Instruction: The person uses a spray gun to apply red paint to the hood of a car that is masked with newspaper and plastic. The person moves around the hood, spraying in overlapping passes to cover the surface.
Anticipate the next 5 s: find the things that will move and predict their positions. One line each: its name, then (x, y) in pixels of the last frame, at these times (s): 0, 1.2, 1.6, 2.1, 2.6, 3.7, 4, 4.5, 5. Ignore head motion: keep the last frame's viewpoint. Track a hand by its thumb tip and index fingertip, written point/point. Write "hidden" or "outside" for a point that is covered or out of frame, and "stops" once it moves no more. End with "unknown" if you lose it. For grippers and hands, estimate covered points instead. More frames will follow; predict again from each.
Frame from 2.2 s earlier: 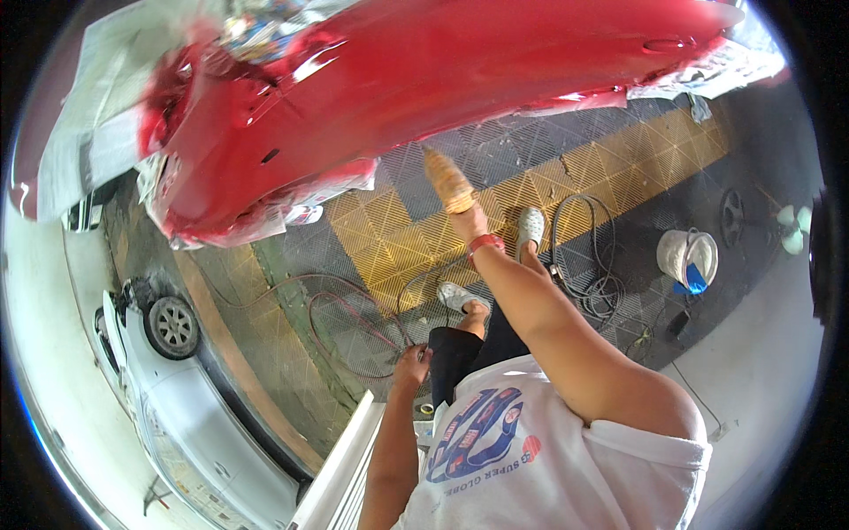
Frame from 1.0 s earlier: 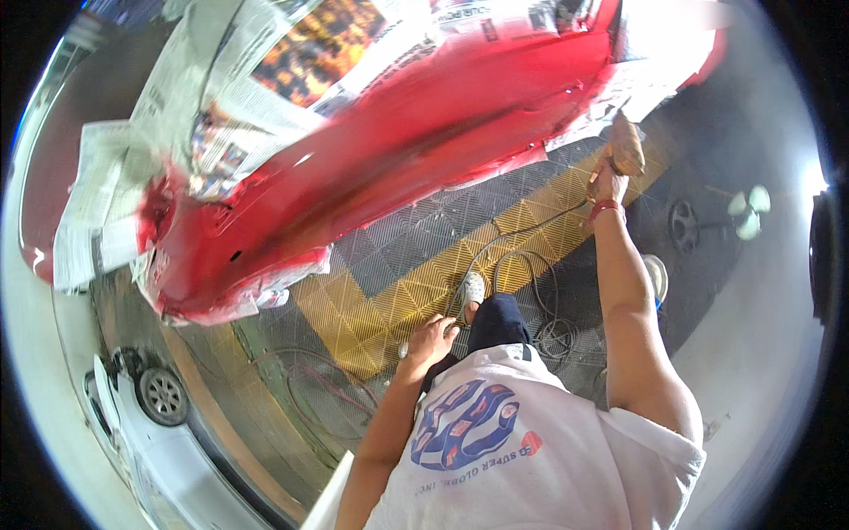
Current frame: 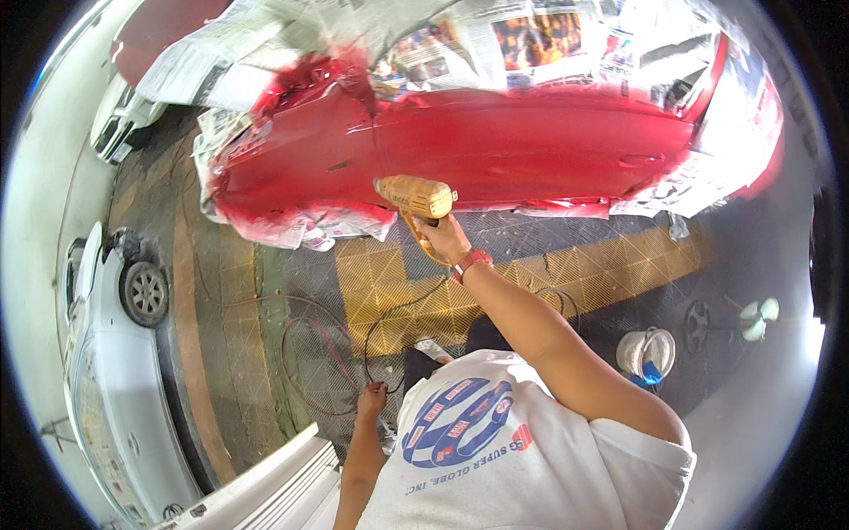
yellow heat gun: (417, 199) (666, 160) (472, 168) (471, 123) (689, 150) (747, 123) (726, 167) (678, 150) (477, 136)
black power cord of the heat gun: (387, 313) (558, 245) (418, 286) (411, 274) (570, 227) (635, 146) (609, 193) (578, 229) (429, 266)
left hand: (386, 382)/(384, 382) (499, 302)/(496, 298) (407, 350)/(402, 349) (399, 349)/(396, 348) (500, 289)/(495, 288) (581, 234)/(575, 229) (551, 257)/(545, 256) (517, 283)/(511, 281) (408, 332)/(402, 333)
right hand: (417, 220)/(422, 208) (657, 171)/(658, 173) (464, 192)/(473, 178) (461, 149)/(466, 151) (675, 153)/(675, 161) (745, 116)/(736, 112) (721, 159)/(714, 161) (666, 164)/(669, 164) (472, 162)/(477, 145)

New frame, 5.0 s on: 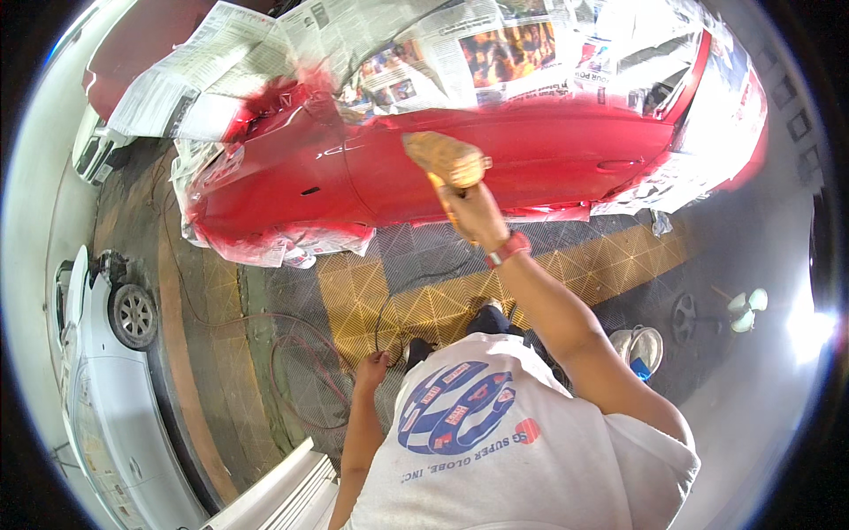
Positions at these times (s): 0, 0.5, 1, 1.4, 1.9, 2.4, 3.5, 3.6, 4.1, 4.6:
yellow heat gun: (446, 159) (458, 201) (671, 187) (656, 200) (462, 238) (452, 256) (475, 254) (439, 257) (339, 259) (269, 260)
black power cord of the heat gun: (405, 285) (423, 285) (554, 246) (540, 259) (402, 326) (395, 333) (417, 311) (392, 316) (301, 357) (297, 353)
left hand: (388, 352)/(382, 352) (396, 344)/(390, 346) (491, 298)/(485, 298) (485, 308)/(479, 309) (397, 386)/(391, 384) (410, 383)/(404, 378) (413, 357)/(409, 356) (390, 363)/(387, 363) (318, 384)/(321, 387) (320, 397)/(322, 397)
right hand: (441, 187)/(446, 168) (459, 224)/(461, 207) (658, 197)/(662, 196) (646, 207)/(644, 211) (455, 260)/(463, 245) (448, 267)/(456, 255) (471, 266)/(476, 260) (435, 270)/(440, 264) (330, 279)/(339, 274) (261, 280)/(273, 265)

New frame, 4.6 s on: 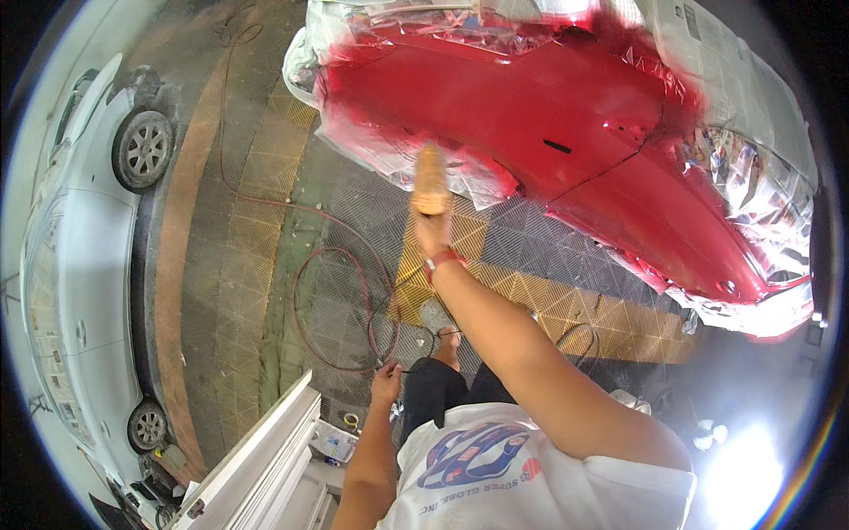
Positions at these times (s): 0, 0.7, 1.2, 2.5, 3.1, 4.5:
yellow heat gun: (430, 182) (598, 241) (380, 114) (359, 38) (673, 151) (528, 98)
black power cord of the heat gun: (385, 299) (438, 279) (381, 280) (389, 252) (489, 248) (440, 243)
left hand: (399, 366)/(394, 363) (402, 339)/(399, 337) (397, 344)/(394, 339) (409, 337)/(405, 330) (429, 315)/(425, 309) (425, 325)/(422, 320)
right hand: (407, 201)/(428, 188) (562, 238)/(565, 241) (371, 143)/(391, 122) (353, 76)/(362, 72) (651, 170)/(651, 167) (507, 136)/(514, 124)

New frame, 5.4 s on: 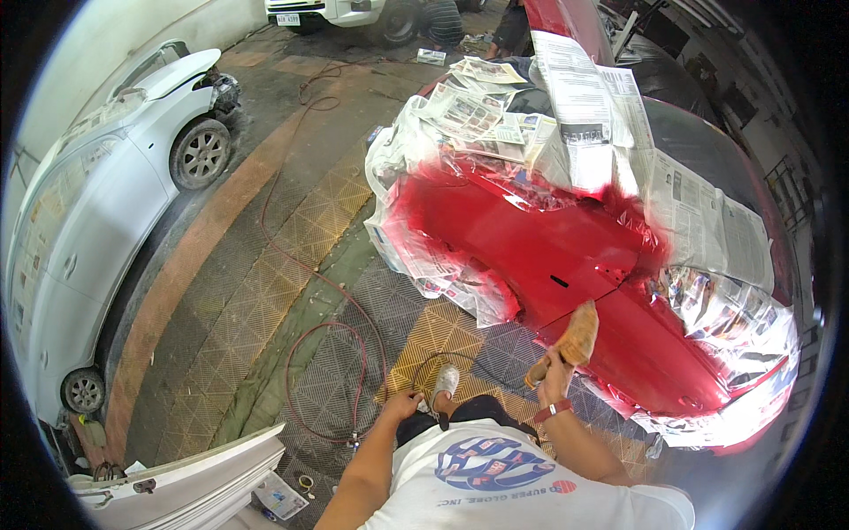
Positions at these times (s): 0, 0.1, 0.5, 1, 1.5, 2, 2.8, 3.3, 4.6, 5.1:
yellow heat gun: (578, 335) (577, 348) (446, 264) (472, 308) (593, 373) (542, 475) hidden outside outside outside
black power cord of the heat gun: (454, 354) (455, 356) (402, 361) (428, 369) (476, 372) (473, 411) outside hidden hidden hidden
left hand: (423, 395)/(416, 396) (424, 395)/(416, 396) (411, 419)/(406, 416) (414, 419)/(408, 417) (419, 418)/(413, 415) (435, 426)/(431, 412) outside outside outside (359, 504)/(347, 497)
right hand: (549, 349)/(559, 345) (545, 354)/(555, 352) (430, 286)/(444, 272) (465, 323)/(480, 313) (563, 383)/(567, 379) (527, 480)/(527, 477) unknown

